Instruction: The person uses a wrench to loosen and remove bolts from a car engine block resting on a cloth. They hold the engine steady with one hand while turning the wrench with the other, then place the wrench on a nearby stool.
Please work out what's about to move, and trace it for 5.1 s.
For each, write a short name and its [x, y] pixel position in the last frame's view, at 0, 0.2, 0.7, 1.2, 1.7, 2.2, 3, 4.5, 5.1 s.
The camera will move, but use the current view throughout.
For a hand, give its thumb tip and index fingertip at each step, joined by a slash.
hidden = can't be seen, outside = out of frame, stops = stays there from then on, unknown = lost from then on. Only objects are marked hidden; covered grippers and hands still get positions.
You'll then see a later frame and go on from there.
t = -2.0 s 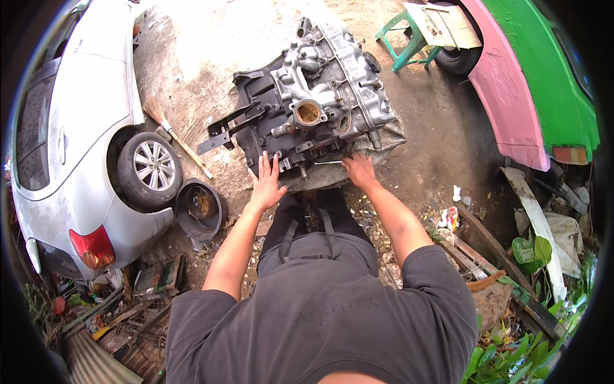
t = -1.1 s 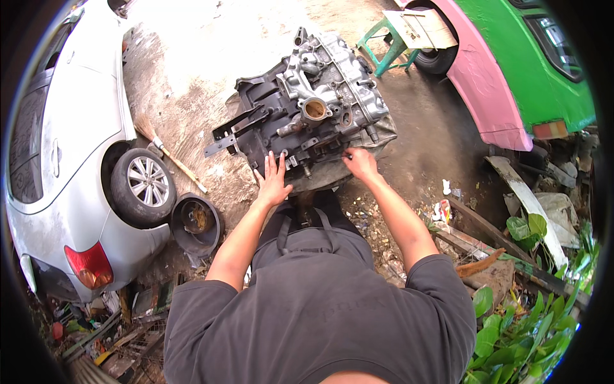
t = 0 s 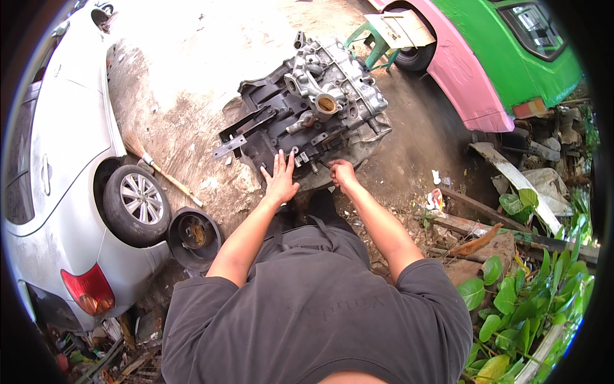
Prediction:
silver metal wrench: [327, 166] [327, 167] [332, 165] [344, 176] [333, 163] [327, 163] [332, 158] [326, 172] [339, 163]
left hand: [296, 186]/[290, 152] [296, 186]/[290, 153] [294, 187]/[286, 156] [293, 187]/[282, 157] [292, 188]/[278, 157] unknown
right hand: [333, 169]/[328, 163] [332, 170]/[328, 164] [341, 166]/[336, 162] [348, 174]/[341, 176] [344, 165]/[344, 165] [338, 162]/[339, 162] [341, 155]/[345, 154] [327, 170]/[325, 168] [348, 167]/[350, 168]

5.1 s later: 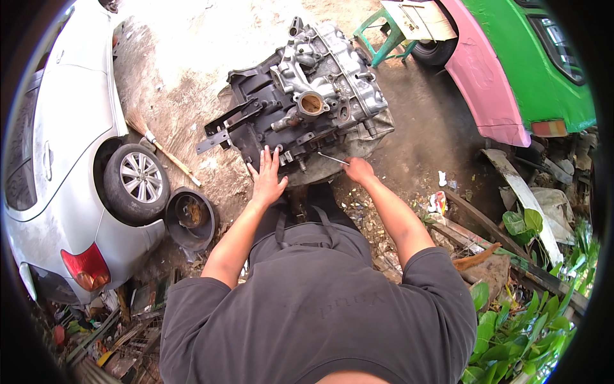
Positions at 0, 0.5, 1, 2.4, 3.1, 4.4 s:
silver metal wrench: [334, 158] [323, 159] [323, 153] [326, 149] [306, 166] [335, 157]
right hand: [343, 164]/[346, 165] [331, 162]/[336, 161] [331, 153]/[337, 152] [330, 153]/[334, 150] [308, 167]/[306, 163] [347, 161]/[347, 158]

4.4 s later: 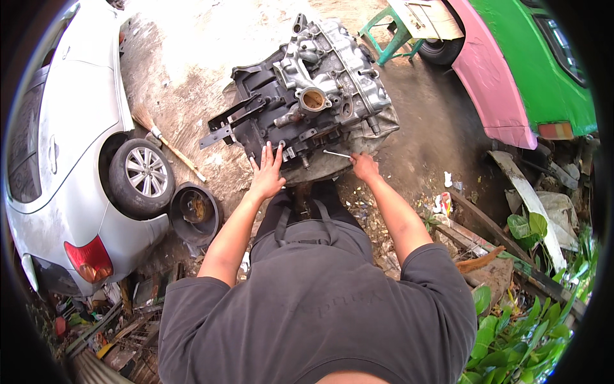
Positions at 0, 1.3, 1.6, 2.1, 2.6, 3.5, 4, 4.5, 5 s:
silver metal wrench: [339, 155] [328, 152] [332, 150] [307, 170] [319, 163] [332, 159] [329, 155] [326, 154] [329, 149]
right hand: [352, 159]/[351, 156] [339, 152]/[342, 149] [344, 149]/[350, 143] [299, 175]/[305, 172] [320, 167]/[321, 158] [343, 163]/[345, 163] [341, 157]/[342, 156] [338, 155]/[340, 154] [341, 149]/[347, 145]

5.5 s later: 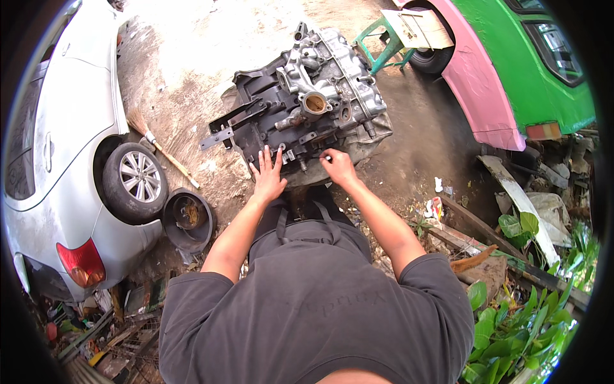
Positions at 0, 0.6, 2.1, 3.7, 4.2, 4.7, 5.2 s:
silver metal wrench: [326, 158] [309, 174] [323, 161] [303, 176] [309, 169] [326, 167] [329, 166]
left hand: [283, 181]/[279, 148] [275, 181]/[280, 150] [286, 182]/[278, 149] [273, 176]/[275, 146] [272, 173]/[277, 142] [274, 176]/[275, 142] [277, 178]/[274, 146]
right hand: [322, 159]/[323, 155] [308, 170]/[306, 166] [334, 163]/[335, 161] [297, 181]/[302, 177] [311, 168]/[308, 165] [329, 174]/[327, 170] [341, 172]/[342, 169]

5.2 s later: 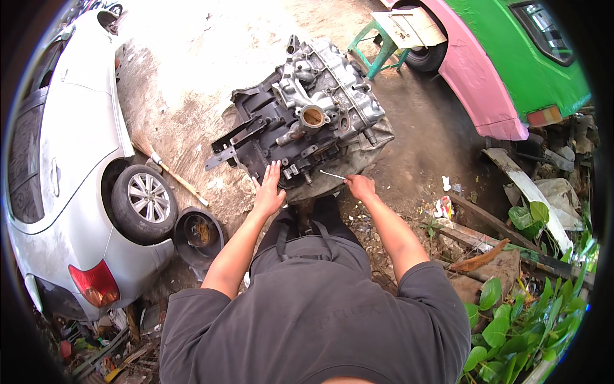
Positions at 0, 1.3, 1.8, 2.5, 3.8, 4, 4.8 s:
silver metal wrench: [334, 176] [327, 170] [331, 165] [308, 181] [340, 171] [334, 174] [327, 170]
right hand: [346, 181]/[347, 178] [339, 171]/[338, 167] [342, 164]/[347, 159] [305, 183]/[307, 187] [351, 180]/[351, 179] [345, 176]/[345, 174] [338, 168]/[339, 167]

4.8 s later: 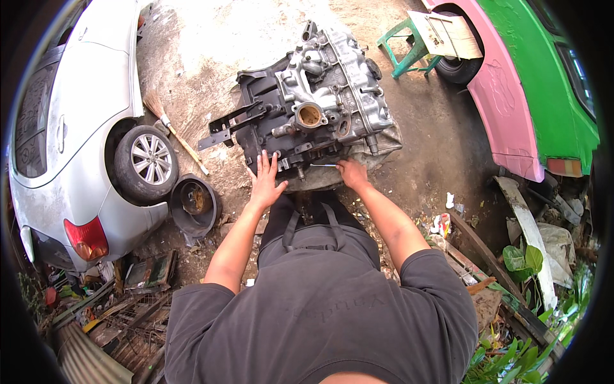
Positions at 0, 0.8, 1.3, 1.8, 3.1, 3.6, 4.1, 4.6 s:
silver metal wrench: [326, 165] [333, 162] [302, 184] [315, 173] stops
left hand: [286, 184]/[274, 152] [283, 182]/[278, 151] [274, 180]/[280, 151] [270, 179]/[280, 151] [271, 187]/[277, 154] unknown
right hand: [337, 166]/[339, 164] [342, 163]/[347, 160] [295, 187]/[302, 182] [312, 177]/[318, 167] [318, 161]/[316, 161] [318, 163]/[316, 160] stops

